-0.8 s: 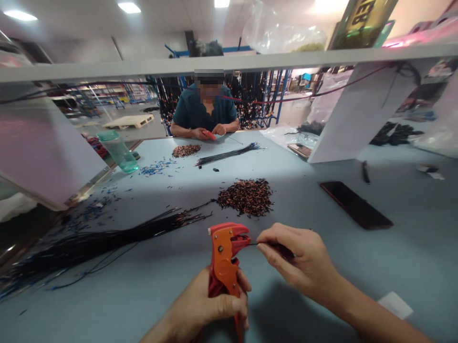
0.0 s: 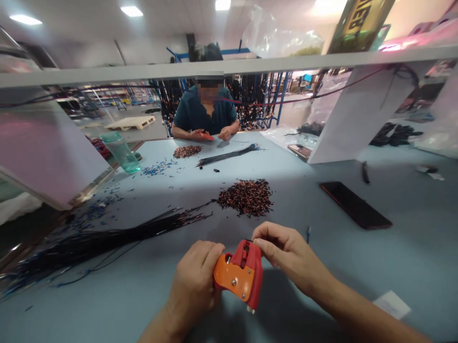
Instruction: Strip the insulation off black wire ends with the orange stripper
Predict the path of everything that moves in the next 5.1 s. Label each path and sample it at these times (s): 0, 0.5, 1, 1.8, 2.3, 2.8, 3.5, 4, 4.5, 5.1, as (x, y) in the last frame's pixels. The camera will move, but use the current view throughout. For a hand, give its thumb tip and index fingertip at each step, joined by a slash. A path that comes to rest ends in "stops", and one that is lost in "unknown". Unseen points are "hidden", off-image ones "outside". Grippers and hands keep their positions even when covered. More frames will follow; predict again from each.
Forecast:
orange and red wire stripper: (225, 272) (224, 273) (223, 279) (222, 281) (223, 277) stops
single black wire: (275, 243) (276, 243) (282, 244) (286, 244) (285, 247) (283, 252) stops
left hand: (228, 268)/(226, 254) (225, 265)/(225, 253) (224, 268)/(229, 257) (240, 297)/(241, 293) (242, 314)/(247, 303) (244, 320)/(249, 306) (250, 307)/(247, 312) (253, 303)/(240, 304) (254, 304)/(240, 303) (255, 305)/(238, 317)
right hand: (253, 240)/(257, 250) (256, 240)/(260, 249) (260, 242)/(261, 251) (272, 243)/(266, 250) (272, 244)/(266, 252) (266, 248)/(263, 255) stops

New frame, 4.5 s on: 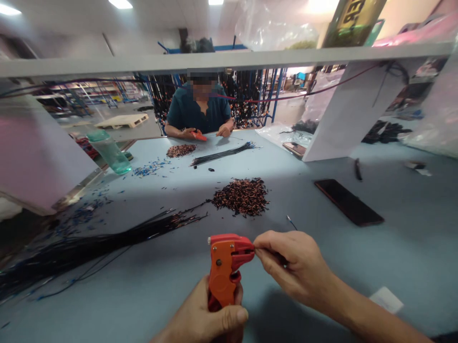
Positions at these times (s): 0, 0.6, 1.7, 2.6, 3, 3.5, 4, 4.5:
orange and red wire stripper: (223, 283) (222, 283) (214, 267) (207, 274) (226, 298) (231, 310) (230, 305) (229, 304)
single black wire: (278, 256) (277, 256) (276, 243) (265, 260) (264, 259) (265, 270) (290, 248) (290, 251)
left hand: (250, 312)/(236, 309) (251, 312)/(235, 323) (237, 287)/(232, 287) (230, 284)/(232, 282) (231, 285)/(232, 281) (217, 279)/(230, 275) (214, 273)/(226, 269) (213, 272)/(227, 270)
right hand: (261, 247)/(256, 259) (264, 250)/(258, 262) (264, 237)/(259, 248) (244, 257)/(253, 271) (239, 259)/(247, 269) (240, 278)/(249, 284) (244, 288)/(249, 292) (244, 289)/(249, 293)

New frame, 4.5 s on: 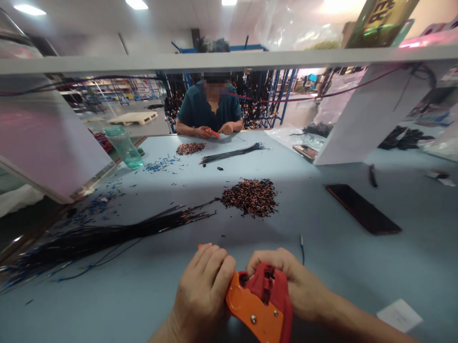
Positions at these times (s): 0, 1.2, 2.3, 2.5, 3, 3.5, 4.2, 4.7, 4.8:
orange and red wire stripper: (239, 300) (236, 294) (231, 282) (223, 267) (183, 234) (226, 262) (230, 266) stops
single black wire: (302, 252) (304, 255) (306, 260) (310, 258) (270, 246) (280, 232) (279, 240) (281, 244) (281, 244)
left hand: (223, 267)/(237, 267) (228, 269)/(233, 279) (232, 270)/(230, 280) (229, 266)/(224, 263) (206, 241)/(201, 234) (239, 289)/(239, 284) (244, 306)/(243, 293) (248, 309)/(242, 293) (249, 310)/(242, 296)
right hand: (254, 287)/(259, 291) (248, 286)/(260, 291) (245, 286)/(253, 304) (246, 265)/(249, 272) (257, 248)/(249, 250) (264, 234)/(262, 235) (263, 239)/(258, 243) (264, 241)/(259, 248) (263, 241)/(260, 248)

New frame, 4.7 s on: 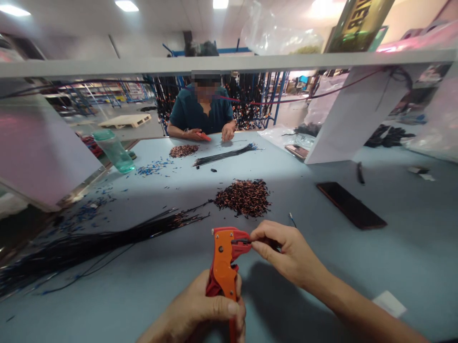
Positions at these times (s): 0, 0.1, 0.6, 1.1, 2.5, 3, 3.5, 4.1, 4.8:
orange and red wire stripper: (224, 271) (224, 271) (223, 272) (223, 272) (220, 269) (197, 249) (215, 261) (221, 269) (208, 265)
single black wire: (272, 244) (272, 244) (273, 245) (273, 244) (273, 245) (279, 227) (276, 234) (264, 259) (262, 256)
left hand: (240, 311)/(235, 295) (241, 312)/(235, 298) (244, 308)/(234, 299) (244, 305)/(232, 300) (247, 288)/(229, 303) (219, 255)/(214, 264) (235, 281)/(229, 278) (242, 301)/(236, 295) (219, 269)/(219, 261)
right hand: (256, 242)/(252, 248) (255, 242)/(252, 249) (256, 242)/(251, 251) (256, 241)/(251, 250) (255, 239)/(253, 251) (266, 223)/(263, 232) (260, 232)/(254, 237) (248, 260)/(252, 272) (243, 260)/(247, 267)

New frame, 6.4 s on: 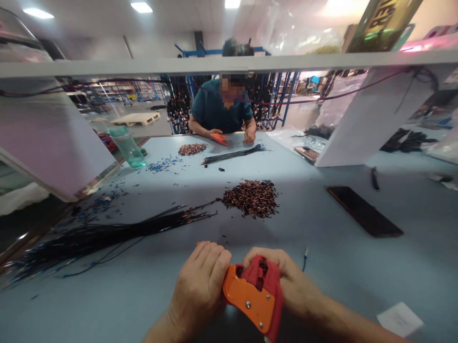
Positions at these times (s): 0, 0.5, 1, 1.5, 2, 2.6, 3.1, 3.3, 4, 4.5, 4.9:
orange and red wire stripper: (235, 289) (234, 287) (233, 286) (231, 285) (227, 268) (179, 233) (191, 235) (189, 234) (195, 237) (201, 240) (186, 233)
single black wire: (305, 262) (303, 261) (303, 262) (303, 265) (306, 265) (274, 257) (262, 272) (272, 243) (256, 255) (242, 266) (250, 258)
left hand: (220, 264)/(232, 258) (221, 260)/(230, 257) (225, 261)/(230, 267) (226, 265)/(226, 279) (234, 267)/(223, 266) (205, 237)/(204, 237) (208, 243)/(210, 242) (204, 241)/(206, 239) (211, 245)/(213, 243) (216, 253)/(220, 250) (203, 241)/(203, 236)
right hand: (249, 282)/(253, 283) (247, 282)/(251, 282) (245, 282)/(253, 287) (242, 287)/(248, 297) (239, 277)/(240, 282) (263, 254)/(252, 264) (262, 272)/(263, 279) (265, 243)/(266, 249) (250, 254)/(245, 263) (245, 267)/(242, 274) (258, 260)/(262, 272)

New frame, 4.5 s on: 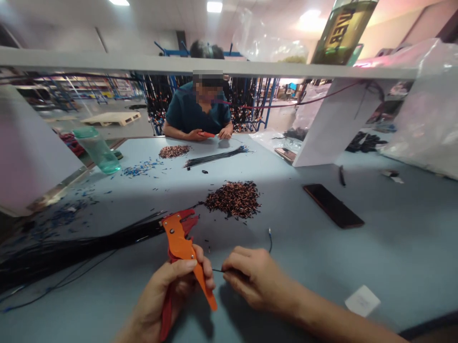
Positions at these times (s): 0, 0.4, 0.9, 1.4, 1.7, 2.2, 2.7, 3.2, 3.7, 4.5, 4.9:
orange and red wire stripper: (181, 250) (164, 243) (159, 243) (166, 246) (171, 247) (181, 250) stops
single black wire: (225, 272) (234, 263) (234, 257) (237, 247) (244, 233) (245, 235) (268, 215) (269, 222) (274, 212) (279, 198) (275, 205)
left hand: (197, 262)/(201, 258) (183, 250)/(184, 244) (180, 248)/(179, 243) (186, 250)/(185, 247) (190, 254)/(190, 249) (199, 260)/(199, 256) (202, 263)/(202, 258) (200, 261)/(203, 257) stops
right hand: (227, 273)/(225, 280) (242, 263)/(246, 275) (240, 256)/(241, 265) (241, 243)/(244, 252) (248, 233)/(250, 242) (251, 234)/(253, 242) (271, 220)/(271, 226) (275, 219)/(275, 226) (283, 213)/(280, 219) (282, 199)/(282, 204) unknown

